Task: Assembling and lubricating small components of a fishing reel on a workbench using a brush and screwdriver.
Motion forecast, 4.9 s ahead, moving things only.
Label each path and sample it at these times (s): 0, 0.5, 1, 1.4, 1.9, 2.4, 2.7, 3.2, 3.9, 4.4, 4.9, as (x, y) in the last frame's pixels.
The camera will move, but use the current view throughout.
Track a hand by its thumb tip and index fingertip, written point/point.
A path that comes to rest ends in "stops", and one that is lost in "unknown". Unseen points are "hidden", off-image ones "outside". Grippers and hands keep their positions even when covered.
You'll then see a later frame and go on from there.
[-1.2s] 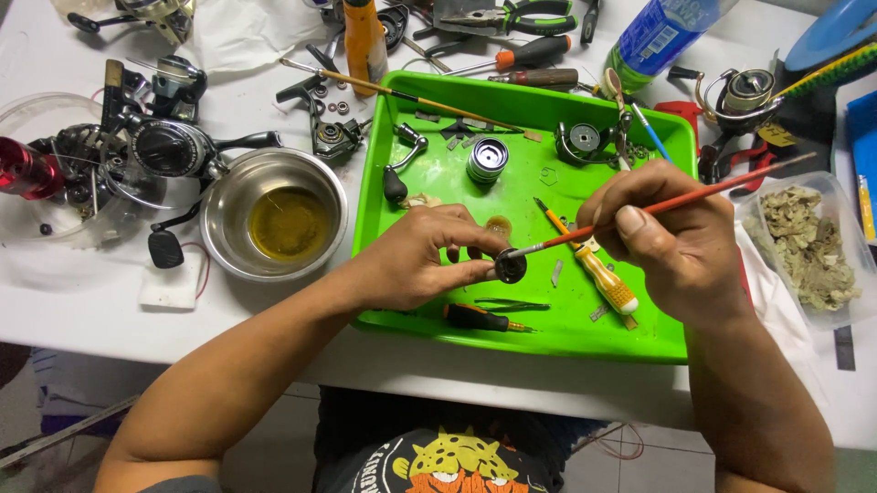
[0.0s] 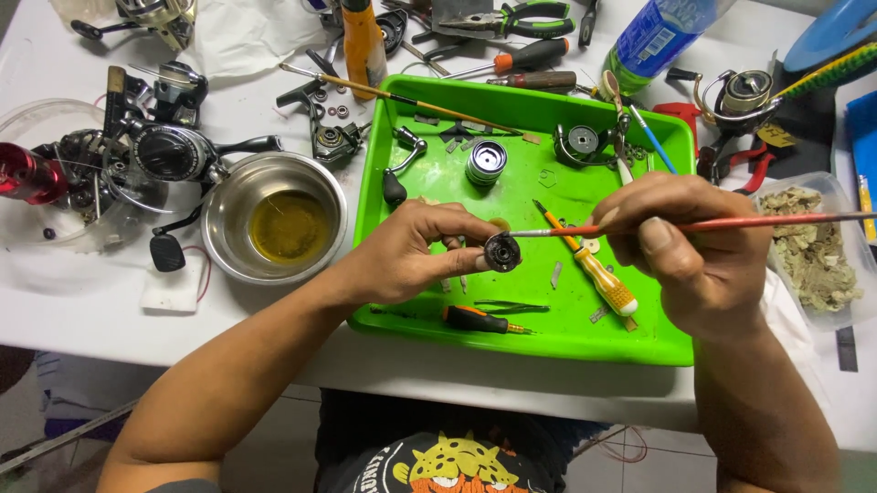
red-handled paintbrush: (689, 225) (686, 234) (689, 230) (697, 237) (691, 205) (691, 213) (691, 222) (688, 253) (688, 280) (688, 285) (687, 271)
small round dark reel gear: (503, 252) (503, 254) (500, 248) (497, 247) (496, 246) (495, 246) (495, 243) (492, 237) (494, 238) (495, 239) (499, 246)
right hand: (646, 224)/(612, 223) (636, 231)/(603, 230) (652, 227)/(624, 220) (658, 234)/(627, 234) (652, 195)/(620, 210) (656, 205)/(626, 212) (663, 211)/(634, 216) (649, 239)/(619, 237) (635, 258)/(603, 266) (633, 268)/(601, 265) (638, 261)/(608, 241)

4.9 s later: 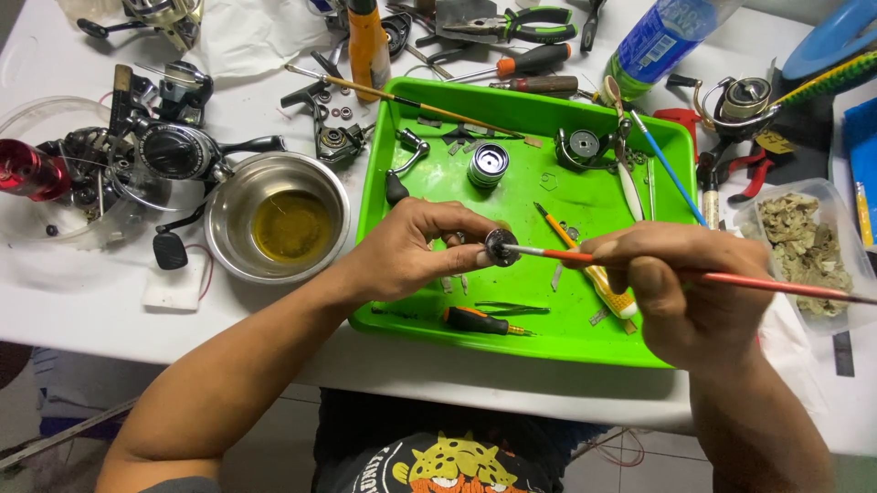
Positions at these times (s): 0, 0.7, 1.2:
red-handled paintbrush: (689, 274) (691, 226) (688, 265)
right hand: (641, 263)/(611, 244) (657, 218)/(630, 222) (652, 260)/(614, 246)

